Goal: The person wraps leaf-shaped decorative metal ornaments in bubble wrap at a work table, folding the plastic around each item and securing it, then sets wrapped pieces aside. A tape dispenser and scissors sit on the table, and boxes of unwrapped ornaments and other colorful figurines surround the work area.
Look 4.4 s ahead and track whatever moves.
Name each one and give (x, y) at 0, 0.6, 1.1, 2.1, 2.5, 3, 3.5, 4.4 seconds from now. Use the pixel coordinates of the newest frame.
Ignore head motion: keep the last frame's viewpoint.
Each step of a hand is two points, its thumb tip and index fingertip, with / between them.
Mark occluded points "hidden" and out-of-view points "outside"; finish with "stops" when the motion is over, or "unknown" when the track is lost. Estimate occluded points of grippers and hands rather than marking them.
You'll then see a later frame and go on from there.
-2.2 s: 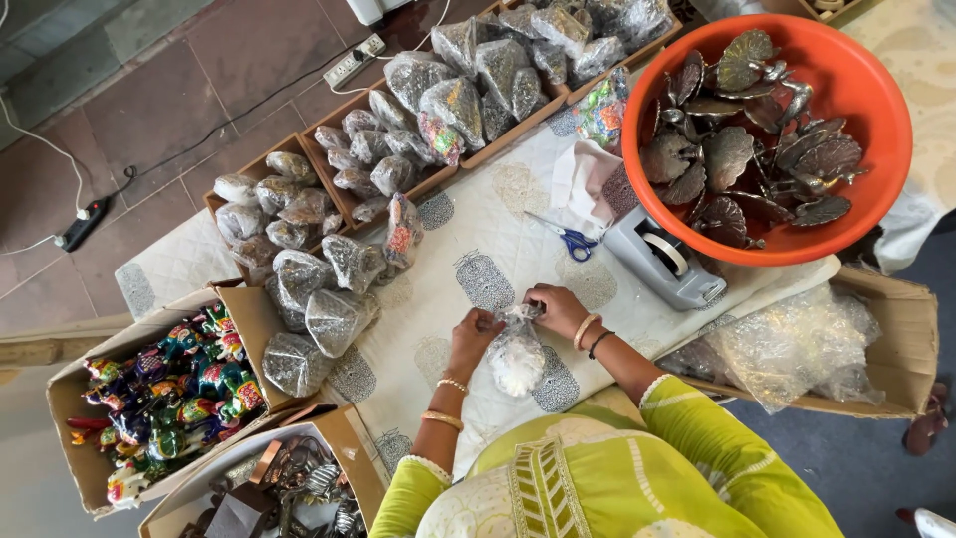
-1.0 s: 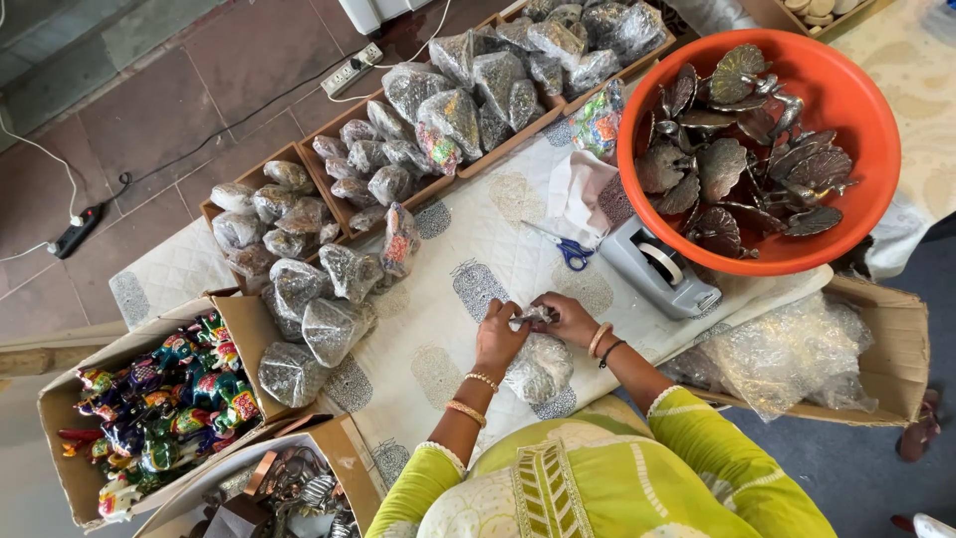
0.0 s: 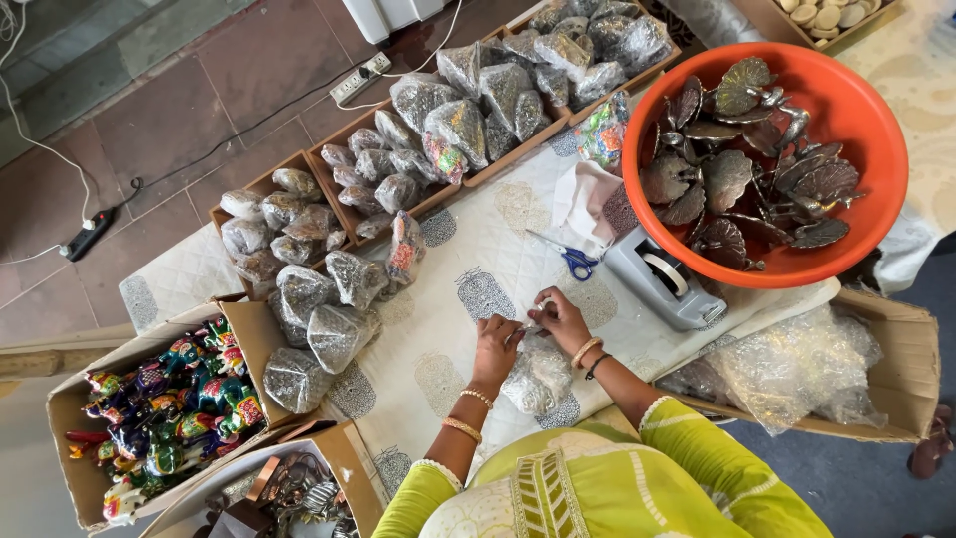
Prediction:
right hand: (529, 311)/(535, 307) (539, 333)/(538, 310) (536, 328)/(527, 319) (549, 307)/(545, 300) (542, 318)/(540, 311) (544, 318)/(541, 310) (543, 312)/(541, 308) (535, 326)/(532, 323)

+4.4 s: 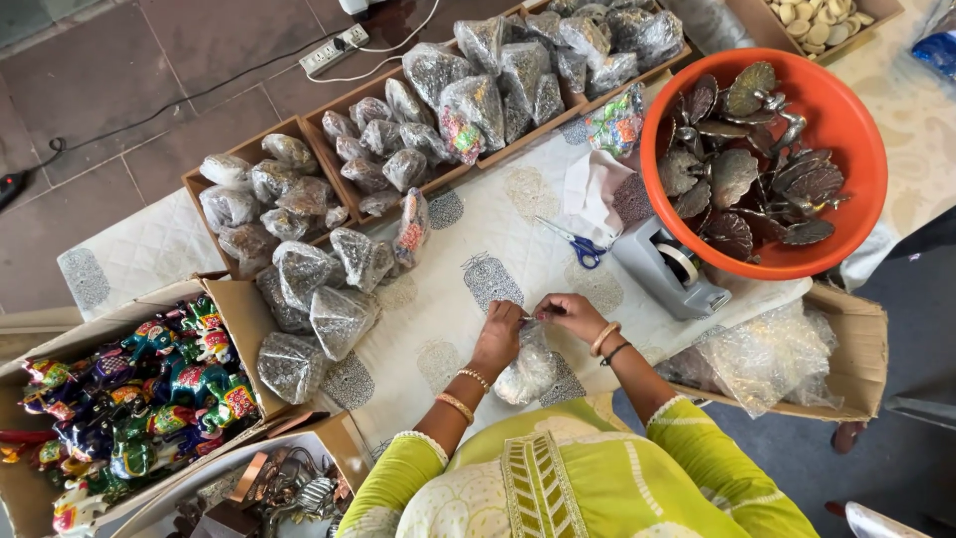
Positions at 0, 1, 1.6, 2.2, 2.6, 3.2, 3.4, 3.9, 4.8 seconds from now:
right hand: (540, 319)/(537, 315) (529, 319)/(530, 306) (519, 327)/(530, 314) (522, 325)/(527, 317) (521, 330)/(527, 320) (524, 326)/(529, 315) (522, 328)/(527, 311) (577, 323)/(576, 319) (690, 304)/(695, 302)

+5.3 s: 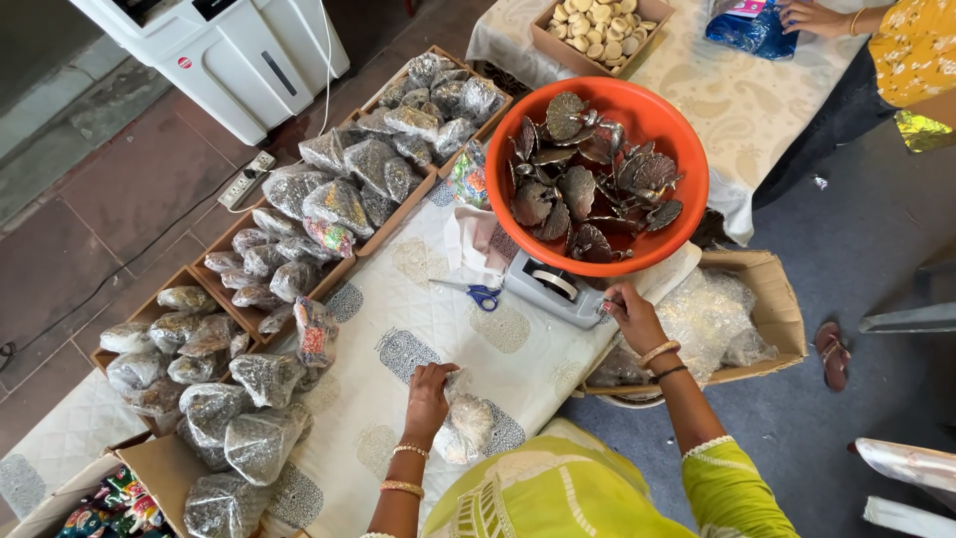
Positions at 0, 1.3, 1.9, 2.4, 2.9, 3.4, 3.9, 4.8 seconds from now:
bubble-wrapped silver ornament: (465, 423) (463, 410) (463, 412) (465, 413) (466, 409) (467, 408) (460, 384) (420, 374)
left hand: (438, 383)/(454, 368) (445, 369)/(456, 358) (443, 370)/(450, 360) (442, 372)/(449, 359) (441, 372)/(453, 356) (441, 372)/(453, 351) (435, 359)/(440, 348) (437, 367)/(424, 348)
right hand: (606, 307)/(611, 296) (497, 357)/(497, 354) (451, 352)/(454, 360) (450, 353)/(453, 361) (450, 361)/(454, 362) (460, 354)/(458, 356) (448, 351)/(448, 353) (447, 345)/(439, 342)

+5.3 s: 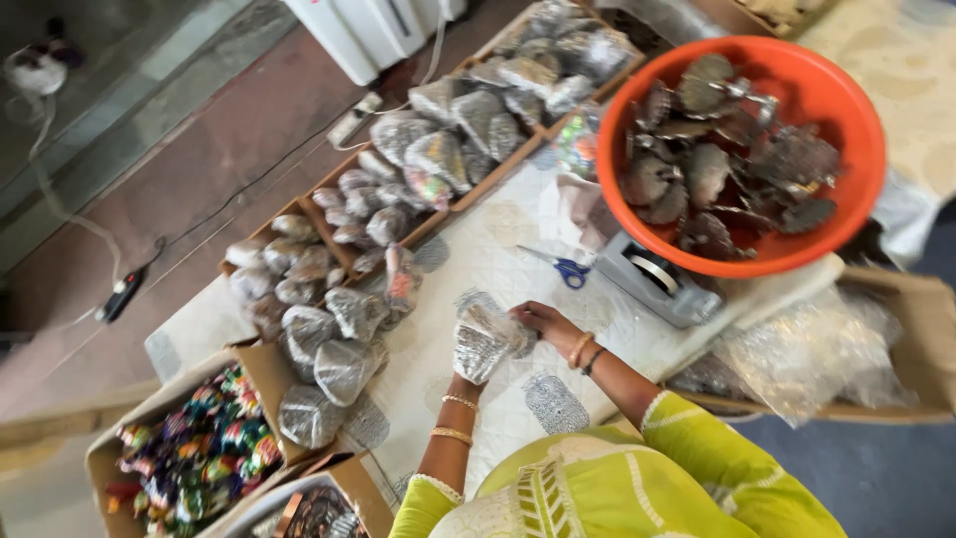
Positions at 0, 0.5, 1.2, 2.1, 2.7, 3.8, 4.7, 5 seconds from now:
bubble-wrapped silver ornament: (487, 339) (449, 374) (404, 399) (472, 265) (523, 202) (492, 185) (509, 176) (511, 174)
left hand: (496, 326)/(493, 307) (431, 370)/(444, 358) (399, 391)/(404, 377) (473, 267)/(477, 254) (507, 205)/(512, 197) (474, 212)/(480, 206) (480, 191)/(479, 196) (501, 201)/(505, 203)
right hand: (516, 320)/(508, 318) (551, 330)/(546, 326) (543, 332)/(542, 326) (554, 337)/(553, 327) (547, 332)/(549, 323) stops

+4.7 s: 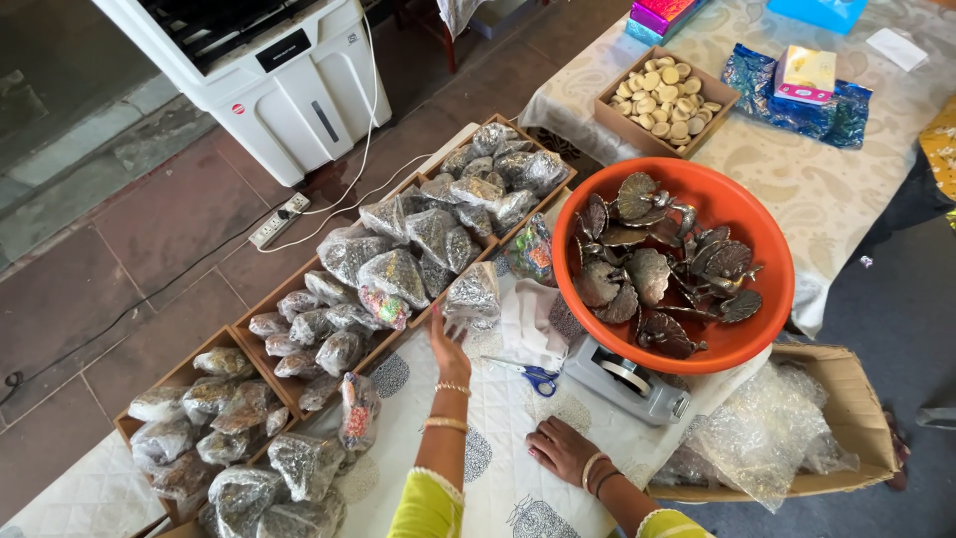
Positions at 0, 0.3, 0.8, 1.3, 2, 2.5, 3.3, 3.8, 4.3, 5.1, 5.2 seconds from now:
bubble-wrapped silver ornament: (474, 299) (473, 295) (478, 280) (489, 287) stops
clear bubble wrap sheet: hidden hidden hidden hidden hidden hidden hidden (782, 436) (842, 431) (677, 459) (650, 454)
left hand: (437, 311)/(432, 312) (459, 318)/(458, 315) (464, 294)/(464, 291) (508, 371)/(483, 346) (493, 502)/(465, 466) (483, 512)/(456, 475) (466, 532)/(441, 488) (468, 532)/(441, 492) (470, 518)/(446, 476) (664, 499)/(662, 452) (628, 479)/(616, 442)
right hand: (530, 452)/(531, 443) (527, 453)/(529, 444) (525, 453)/(527, 445) (529, 451)/(529, 442) (534, 462)/(535, 453) (750, 447)/(779, 440) (784, 468)/(819, 449) (780, 462)/(798, 465) (897, 456)/(892, 447) (682, 473)/(659, 470) (753, 457)/(724, 459)

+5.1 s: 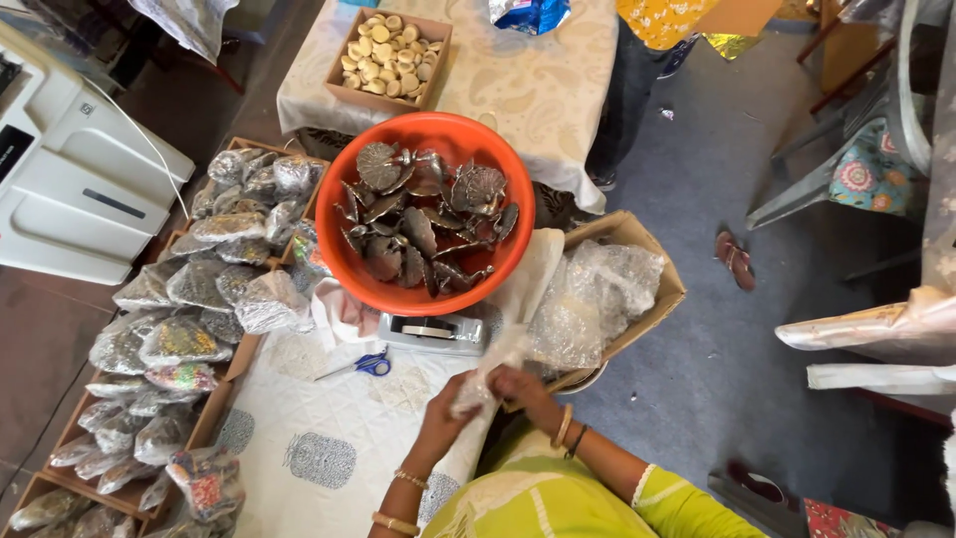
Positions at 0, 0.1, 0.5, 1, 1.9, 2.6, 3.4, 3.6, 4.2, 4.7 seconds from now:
clear bubble wrap sheet: (493, 371) (470, 377) (446, 402) (490, 404) (405, 396) (390, 405) (346, 425) (331, 431) (369, 407) (369, 407)
left hand: (483, 409)/(475, 371) (452, 407)/(443, 381) (388, 418)/(395, 416) (458, 433)/(467, 424) (362, 406)/(364, 408) (343, 470)/(339, 445) (393, 469)/(381, 443) (396, 475)/(381, 446) (403, 470)/(389, 440) (402, 471)/(394, 449)
right hand: (502, 380)/(490, 385) (559, 339)/(543, 351) (624, 325)/(638, 296) (601, 285)/(605, 273) (433, 373)/(429, 367) (413, 362)/(411, 353) (343, 395)/(335, 377) (285, 482)/(254, 475) (490, 352)/(479, 352) (541, 380)/(550, 374)

